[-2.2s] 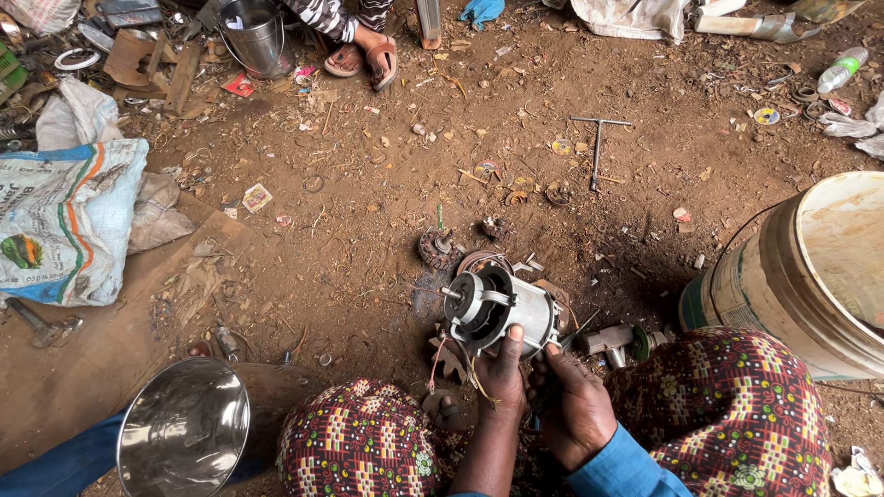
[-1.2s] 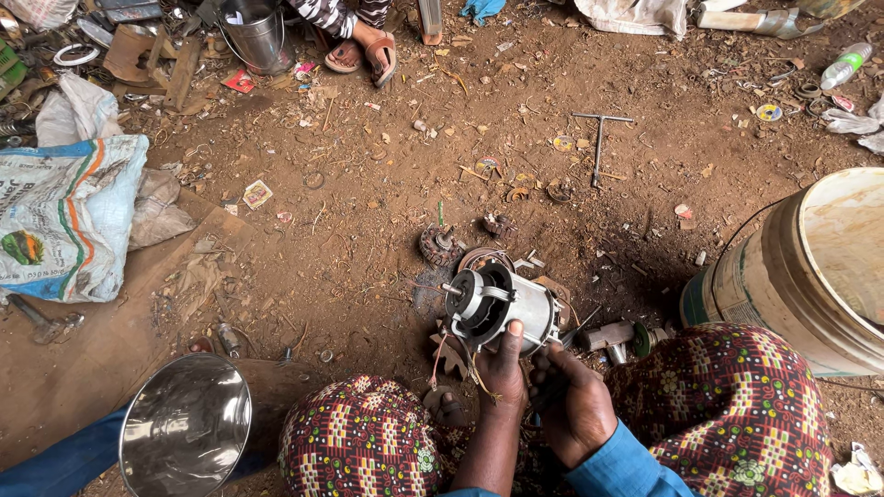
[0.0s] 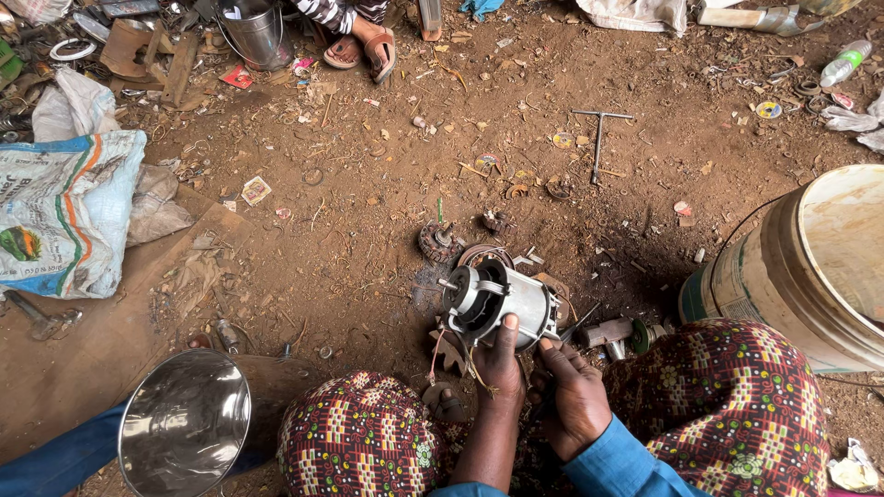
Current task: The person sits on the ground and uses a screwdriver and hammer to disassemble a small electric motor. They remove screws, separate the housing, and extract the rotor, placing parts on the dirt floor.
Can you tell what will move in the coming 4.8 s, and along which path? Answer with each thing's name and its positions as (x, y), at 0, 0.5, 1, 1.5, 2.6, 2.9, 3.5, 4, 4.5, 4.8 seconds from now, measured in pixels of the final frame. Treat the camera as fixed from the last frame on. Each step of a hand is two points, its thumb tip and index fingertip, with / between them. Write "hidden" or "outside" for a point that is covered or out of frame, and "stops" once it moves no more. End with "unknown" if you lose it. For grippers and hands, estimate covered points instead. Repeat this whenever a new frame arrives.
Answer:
grey cylindrical motor housing: (495, 300) (495, 301) (487, 300) (489, 300) (473, 284) (482, 281) (481, 280) (483, 273) (479, 284) (484, 286)
motor core with end bracket and wires: (547, 316) (548, 317) (541, 316) (544, 315) (514, 320) (525, 312) (518, 316) (523, 317) (519, 324) (522, 325)
long black-handled screwdriver: hidden hidden hidden hidden hidden hidden hidden (648, 328) (607, 439) (619, 384)
left hand: (510, 320)/(492, 299) (510, 320)/(489, 297) (502, 316)/(496, 303) (505, 318)/(488, 297) (443, 306)/(474, 282) (451, 302)/(509, 282) (463, 297)/(499, 279) (453, 298)/(494, 277) (449, 300)/(488, 278) (453, 301)/(484, 278)
right hand: (548, 344)/(541, 345) (551, 344)/(543, 345) (547, 338)/(538, 352) (547, 342)/(539, 348) (527, 345)/(542, 305) (536, 350)/(543, 308) (599, 335)/(595, 303) (698, 316)/(682, 309) (630, 466)/(612, 432) (646, 416)/(637, 385)

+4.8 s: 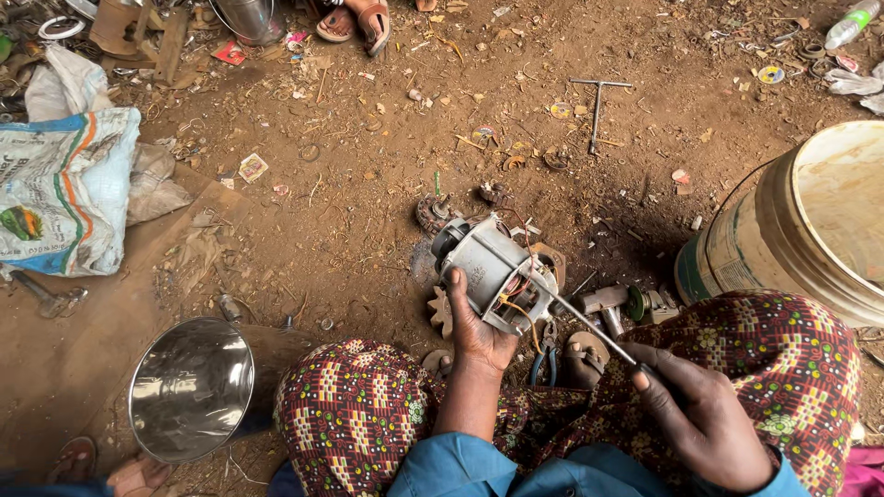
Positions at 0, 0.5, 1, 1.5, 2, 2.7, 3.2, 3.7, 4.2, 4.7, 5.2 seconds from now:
motor core with end bracket and wires: (519, 295) (523, 297) (527, 299) (528, 299) (528, 295) (523, 285) (525, 284) (526, 281) (526, 282) (527, 281) (534, 282)
long black-handled screwdriver: (615, 348) (609, 353) (613, 357) (613, 357) (617, 344) (639, 334) (645, 319) (651, 307) (646, 310) (649, 310) (682, 312)
left hand: (450, 272)/(481, 252) (457, 271)/(487, 253) (463, 272)/(492, 253) (465, 272)/(493, 253) (478, 272)/(497, 249) (470, 263)/(490, 248) (473, 262)/(493, 247) (471, 262)/(492, 245) (471, 260)/(492, 244) (470, 261)/(494, 244) (478, 261)/(499, 244)
right hand: (640, 377)/(632, 349) (647, 375)/(618, 366) (646, 379)/(618, 368) (646, 382)/(621, 372) (635, 375)/(631, 345) (660, 367)/(692, 330) (688, 353)/(728, 321) (720, 338)/(767, 302) (696, 351)/(757, 319) (709, 343)/(758, 301) (805, 265)/(802, 268)

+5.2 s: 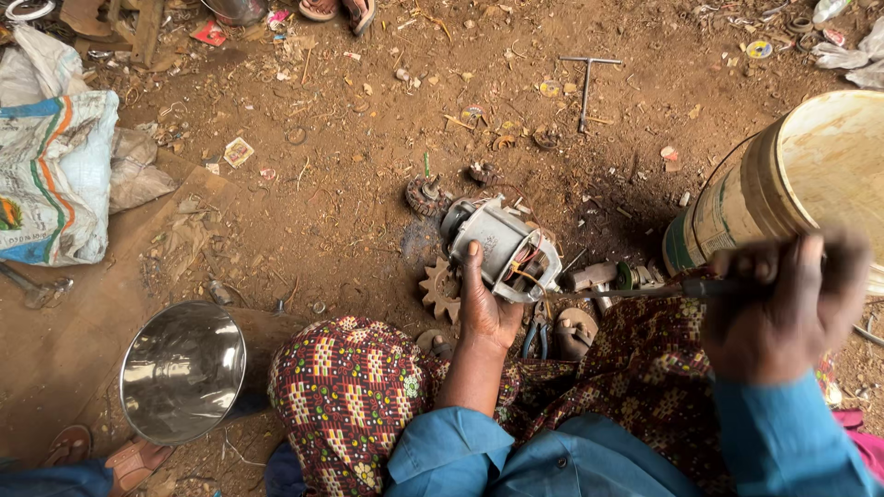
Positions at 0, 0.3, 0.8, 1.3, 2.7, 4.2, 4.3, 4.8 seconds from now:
grey cylindrical motor housing: (482, 236) (467, 234) (458, 237) (460, 237) stops
motor core with end bracket and wires: (525, 266) (518, 257) (507, 254) (508, 256) stops
left hand: (469, 246)/(491, 230) (455, 250)/(474, 228) stops
right hand: (787, 241)/(784, 244) (534, 225)/(536, 213) (512, 231)/(518, 216) (513, 237)/(520, 217) (518, 235)/(525, 215) stops

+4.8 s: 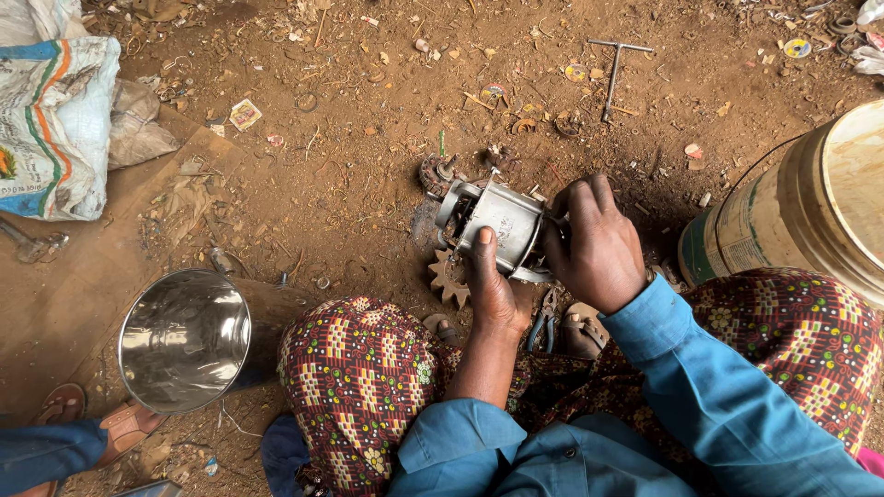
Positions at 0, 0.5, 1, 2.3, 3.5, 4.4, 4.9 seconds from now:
grey cylindrical motor housing: (486, 221) (485, 222) (487, 221) (412, 201) (355, 266) stops
motor core with end bracket and wires: (536, 244) (535, 246) (536, 243) (515, 258) (546, 236) (516, 234) (497, 250)
long black-handled screwdriver: hidden hidden hidden hidden hidden (643, 249) (585, 210)
left hand: (480, 236)/(488, 210) (479, 235)/(489, 209) (478, 235)/(489, 208) (387, 203)/(408, 189) (520, 214)/(521, 215) (527, 228)/(481, 207) (494, 236)/(465, 242)
right hand: (547, 227)/(558, 205) (549, 226)/(557, 203) (548, 231)/(562, 193) (556, 260)/(547, 228) (573, 253)/(582, 210) (678, 176)/(667, 196) (582, 227)/(584, 220)

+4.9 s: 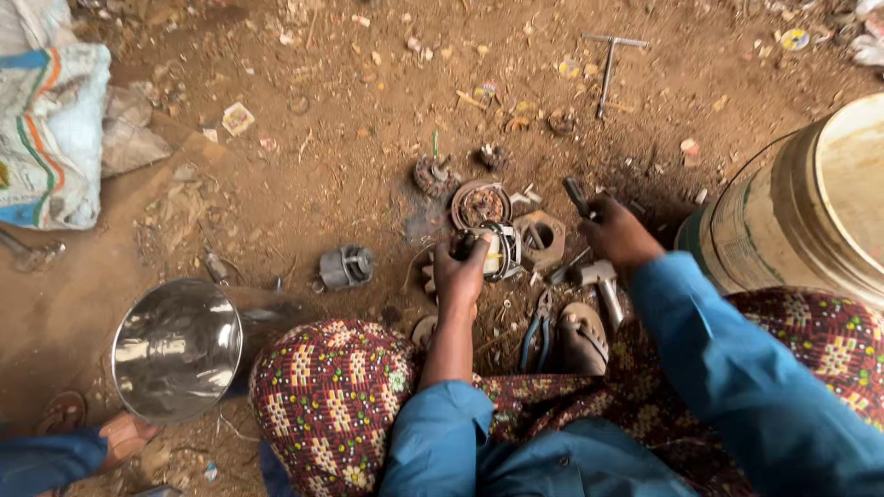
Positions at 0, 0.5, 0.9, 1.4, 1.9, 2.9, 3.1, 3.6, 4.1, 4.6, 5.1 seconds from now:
motor core with end bracket and wires: (490, 251) (498, 240) (504, 229) (496, 234) (486, 218) (475, 219) (474, 219) (452, 216) (470, 218) (481, 213) (480, 220)
long black-handled screwdriver: (586, 207) (560, 209) stops
steel-handled hammer: (608, 293) (612, 276) (606, 279) (598, 195) (565, 255) (561, 263) (584, 250) (555, 273) (579, 267) (587, 293) (556, 300)
left hand: (486, 238)/(457, 242) (509, 249)/(474, 227) (517, 249)/(485, 210) (511, 246)/(475, 215) (504, 243)/(469, 204) (489, 226)/(461, 201) (491, 230)/(454, 207) (454, 214)/(429, 210) (424, 214)/(451, 195) stops
right hand: (582, 226)/(585, 217) (596, 289)/(637, 284) (596, 298)/(626, 291) (590, 222)/(592, 197) (560, 283)/(579, 249) (569, 289)/(583, 252) (575, 280)/(586, 249) (549, 291)/(562, 257) (566, 276)/(573, 268) (582, 277)/(602, 292) (539, 294)/(554, 286)

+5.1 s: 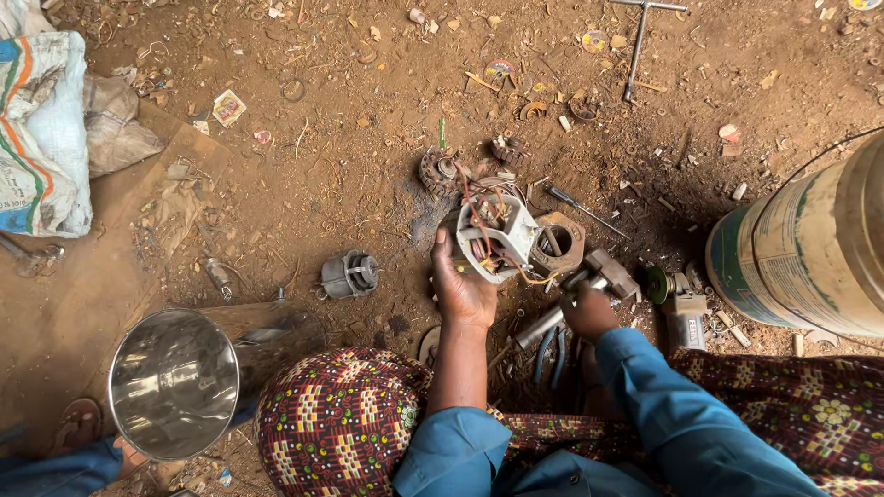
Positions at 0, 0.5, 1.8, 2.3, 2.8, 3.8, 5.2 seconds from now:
motor core with end bracket and wires: (496, 236) (513, 248) (510, 263) (306, 278) (262, 366) (471, 304) (497, 318)
steel-handled hammer: (576, 300) (561, 323) (561, 323) (561, 323) (561, 323) (561, 323) hidden
left hand: (439, 233)/(463, 212) (463, 235)/(479, 212) (445, 240)/(479, 223) (255, 310)/(266, 255) (195, 387)/(209, 343) (409, 309)/(429, 280) (448, 317)/(453, 279)
right hand: (558, 295)/(574, 284) (568, 257)/(571, 278) (549, 277)/(563, 289) (720, 192)/(724, 202) (647, 212)/(651, 215) (536, 324)/(525, 287) (528, 351)/(536, 259)

